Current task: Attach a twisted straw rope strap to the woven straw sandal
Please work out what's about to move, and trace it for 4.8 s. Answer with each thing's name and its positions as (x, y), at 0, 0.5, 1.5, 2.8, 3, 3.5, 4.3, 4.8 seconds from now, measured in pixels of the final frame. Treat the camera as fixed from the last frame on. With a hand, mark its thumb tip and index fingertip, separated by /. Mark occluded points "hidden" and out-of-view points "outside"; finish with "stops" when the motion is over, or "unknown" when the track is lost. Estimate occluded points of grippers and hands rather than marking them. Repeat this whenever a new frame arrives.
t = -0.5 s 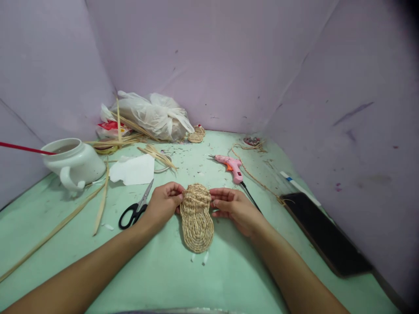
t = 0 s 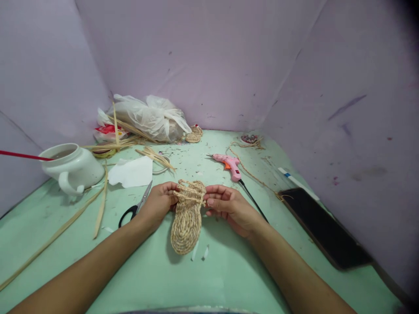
woven straw sandal: (187, 217) (187, 218) (203, 216) (197, 229) (198, 231) (196, 221) (199, 212) (198, 211)
short twisted straw rope strap: (189, 196) (189, 197) (198, 197) (187, 203) (188, 204) (188, 201) (198, 195) (196, 197)
left hand: (183, 200)/(181, 194) (186, 198)/(183, 193) (190, 204)/(187, 196) (182, 212)/(183, 203) (183, 211)/(182, 204) (186, 209)/(183, 203) (187, 202)/(186, 198) (179, 207)/(180, 200)
right hand: (206, 202)/(206, 192) (205, 197)/(205, 195) (212, 190)/(215, 193) (191, 203)/(194, 210) (191, 205)/(195, 212) (199, 199)/(190, 198) (210, 196)/(208, 196) (210, 214)/(211, 210)

